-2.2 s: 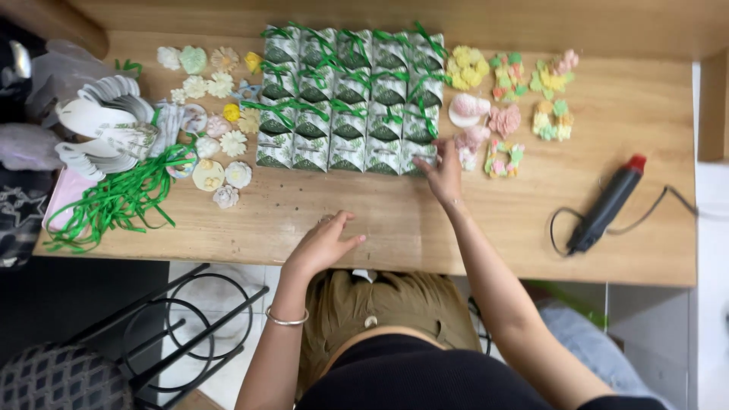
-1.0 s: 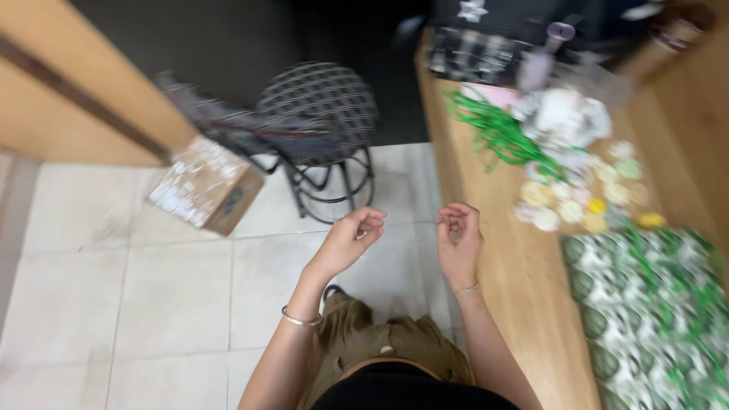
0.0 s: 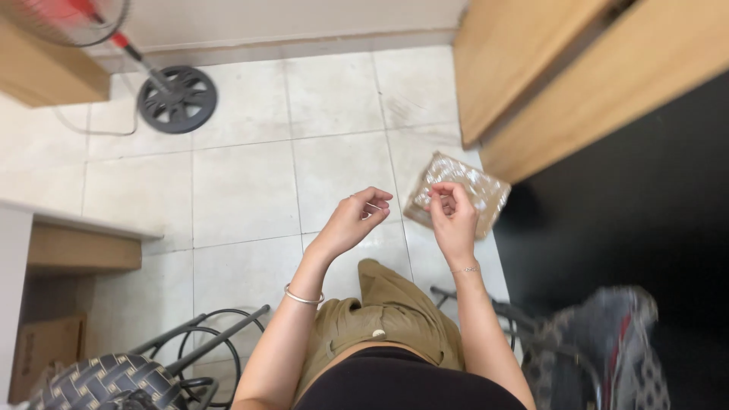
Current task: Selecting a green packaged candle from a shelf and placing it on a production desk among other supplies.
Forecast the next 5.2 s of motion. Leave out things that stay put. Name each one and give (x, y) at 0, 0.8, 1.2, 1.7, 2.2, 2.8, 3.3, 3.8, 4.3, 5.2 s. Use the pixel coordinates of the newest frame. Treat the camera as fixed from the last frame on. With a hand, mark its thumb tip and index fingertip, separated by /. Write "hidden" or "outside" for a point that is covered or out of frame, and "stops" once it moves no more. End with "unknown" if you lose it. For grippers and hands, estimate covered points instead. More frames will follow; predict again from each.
left hand: (387, 211)/(390, 199) (206, 144)/(204, 140) (63, 87)/(62, 82) outside outside outside outside outside outside outside
right hand: (434, 193)/(434, 187) (240, 103)/(236, 102) (102, 52)/(97, 53) outside outside outside outside outside outside outside

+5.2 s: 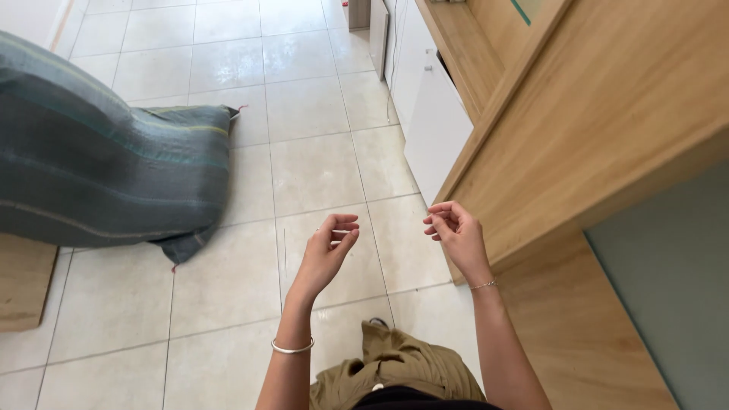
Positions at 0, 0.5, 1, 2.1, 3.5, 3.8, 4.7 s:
green and white leaf-patterned candle box: hidden hidden outside outside outside outside (380, 64)
left hand: (356, 229)/(355, 219) (350, 118)/(349, 114) (339, 9)/(342, 10) outside outside outside (395, 13)/(396, 42)
right hand: (436, 214)/(430, 212) (419, 116)/(415, 116) (395, 28)/(393, 29) outside outside outside (365, 9)/(374, 25)

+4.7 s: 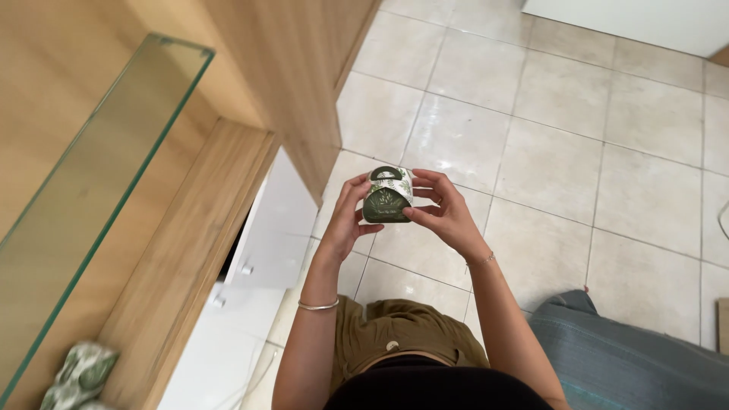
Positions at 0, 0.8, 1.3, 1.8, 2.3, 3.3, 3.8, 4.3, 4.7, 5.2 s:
green and white leaf-patterned candle box: (387, 196) (466, 40) outside outside outside outside outside outside outside outside
left hand: (365, 183)/(370, 176) (455, 7)/(450, 16) outside outside outside outside outside outside outside outside
right hand: (404, 213)/(410, 171) (492, 11)/(488, 16) outside outside outside outside outside outside outside outside

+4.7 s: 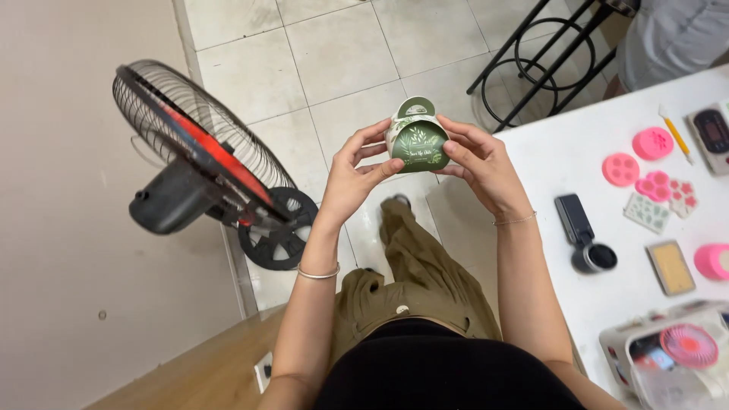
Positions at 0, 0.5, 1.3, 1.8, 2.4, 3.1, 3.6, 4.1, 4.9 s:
green and white leaf-patterned candle box: (417, 141) outside outside outside outside outside outside outside outside
left hand: (402, 163)/(391, 121) outside outside outside outside outside outside outside outside
right hand: (448, 144)/(438, 121) outside outside outside outside outside outside outside outside

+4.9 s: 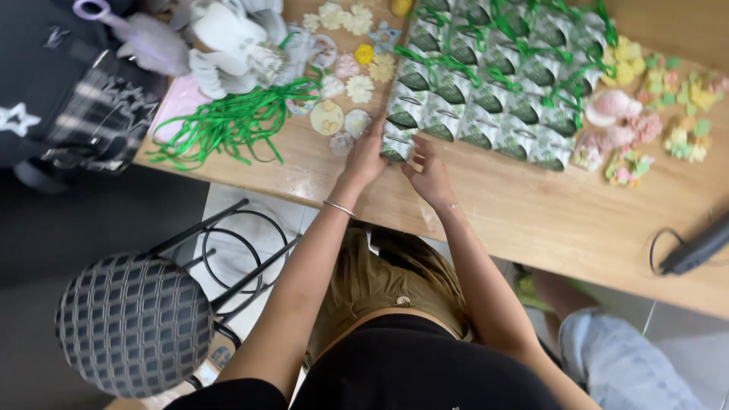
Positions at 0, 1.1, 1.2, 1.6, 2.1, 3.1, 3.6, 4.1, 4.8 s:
left hand: (386, 159)/(382, 112) (322, 300)/(296, 286) (318, 324)/(297, 311) (306, 408)/(285, 399) outside outside outside outside outside
right hand: (400, 166)/(411, 134) (313, 252)/(303, 251) (308, 274)/(297, 275) (300, 364)/(289, 363) outside outside outside outside outside

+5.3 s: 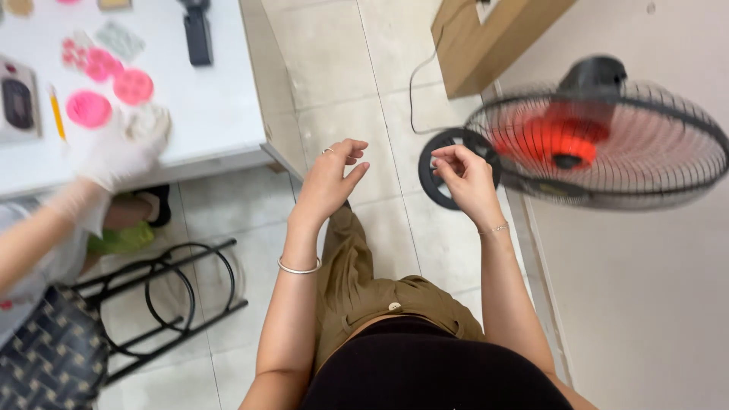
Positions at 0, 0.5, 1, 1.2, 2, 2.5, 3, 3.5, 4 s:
left hand: (366, 164)/(363, 149) outside outside outside outside outside outside outside outside
right hand: (438, 160)/(435, 155) outside outside outside outside outside outside outside outside

